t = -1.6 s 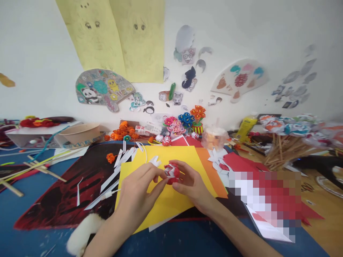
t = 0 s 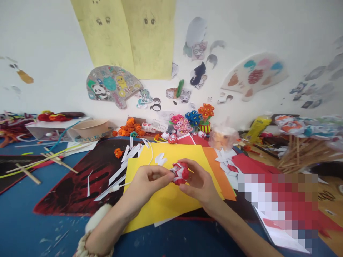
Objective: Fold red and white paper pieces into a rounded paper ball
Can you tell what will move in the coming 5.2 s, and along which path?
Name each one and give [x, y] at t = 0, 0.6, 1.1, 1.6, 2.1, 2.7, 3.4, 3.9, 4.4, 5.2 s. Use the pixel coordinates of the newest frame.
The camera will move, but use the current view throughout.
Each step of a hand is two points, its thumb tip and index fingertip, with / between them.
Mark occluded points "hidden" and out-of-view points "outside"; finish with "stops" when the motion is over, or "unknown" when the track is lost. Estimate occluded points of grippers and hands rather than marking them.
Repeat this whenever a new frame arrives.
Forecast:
left hand: [176, 174]/[175, 182] [175, 175]/[174, 182] [173, 175]/[173, 178] [172, 179]/[172, 182] [171, 178]/[173, 181] [173, 179]/[175, 182] [172, 180]/[174, 184] [171, 182]/[177, 186] [171, 184]/[176, 188] [172, 184]/[174, 188]
right hand: [179, 188]/[180, 164] [178, 188]/[179, 165] [184, 188]/[180, 162] [177, 190]/[175, 162] [176, 184]/[174, 161] [176, 186]/[173, 162] stops

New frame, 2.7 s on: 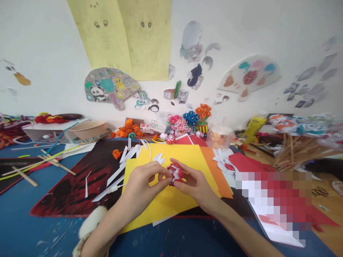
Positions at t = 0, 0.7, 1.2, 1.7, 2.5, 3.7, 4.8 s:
left hand: [170, 177]/[172, 180] [170, 178]/[172, 182] [169, 180]/[174, 184] [169, 182]/[173, 187] [170, 182]/[172, 187] [167, 181]/[169, 184] [168, 180]/[168, 186]
right hand: [174, 184]/[171, 161] [174, 186]/[170, 161] [173, 187]/[169, 162] [173, 188]/[168, 163] [174, 185]/[169, 161] [174, 178]/[176, 168] [175, 177]/[176, 172]

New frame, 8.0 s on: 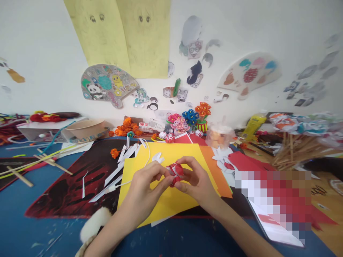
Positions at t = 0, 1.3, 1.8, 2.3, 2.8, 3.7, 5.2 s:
left hand: [172, 175]/[169, 184] [172, 178]/[174, 179] [168, 177]/[169, 179] [166, 179]/[168, 181] [165, 181]/[166, 185] [165, 177]/[166, 181] [169, 180]/[170, 184]
right hand: [174, 185]/[179, 166] [176, 174]/[173, 162] [174, 178]/[169, 162] [169, 180]/[169, 166] stops

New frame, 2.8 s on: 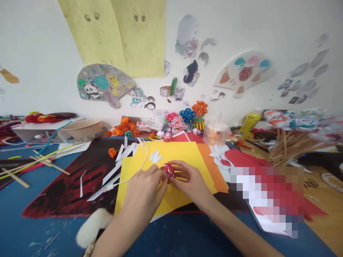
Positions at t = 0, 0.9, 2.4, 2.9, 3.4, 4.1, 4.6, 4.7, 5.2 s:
left hand: [162, 179]/[163, 182] [162, 174]/[163, 178] [166, 177]/[168, 181] [163, 173]/[164, 180] [161, 171]/[162, 175] [162, 172]/[167, 173] [163, 174]/[163, 175] stops
right hand: [168, 178]/[168, 165] [168, 178]/[168, 162] [167, 178]/[168, 163] [177, 163]/[173, 156] [175, 171]/[169, 159] [173, 175]/[171, 161] [172, 179]/[172, 162] stops

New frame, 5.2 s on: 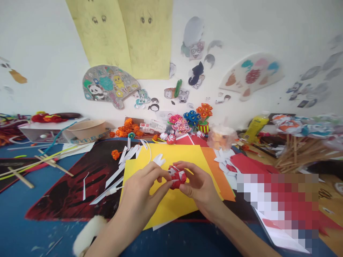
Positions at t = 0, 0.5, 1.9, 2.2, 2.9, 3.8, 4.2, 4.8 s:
left hand: [170, 180]/[170, 181] [168, 181]/[169, 185] [173, 179]/[173, 187] [173, 179]/[172, 184] [170, 180]/[173, 184] [172, 183]/[175, 185] [170, 180]/[173, 182] [170, 184]/[171, 188]
right hand: [179, 188]/[180, 169] [178, 188]/[180, 171] [180, 190]/[179, 172] [183, 187]/[181, 170] [181, 184]/[175, 165] [179, 179]/[176, 165] [178, 184]/[173, 168] [175, 186]/[171, 169]

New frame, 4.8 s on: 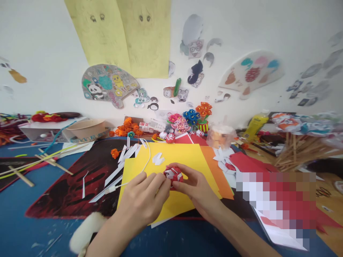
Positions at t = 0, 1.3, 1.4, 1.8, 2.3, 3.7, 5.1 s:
right hand: [172, 184]/[169, 168] [179, 173]/[169, 167] [177, 174]/[170, 168] [175, 180]/[170, 167] [172, 184]/[170, 165] [172, 187]/[168, 167] [173, 183]/[169, 165]

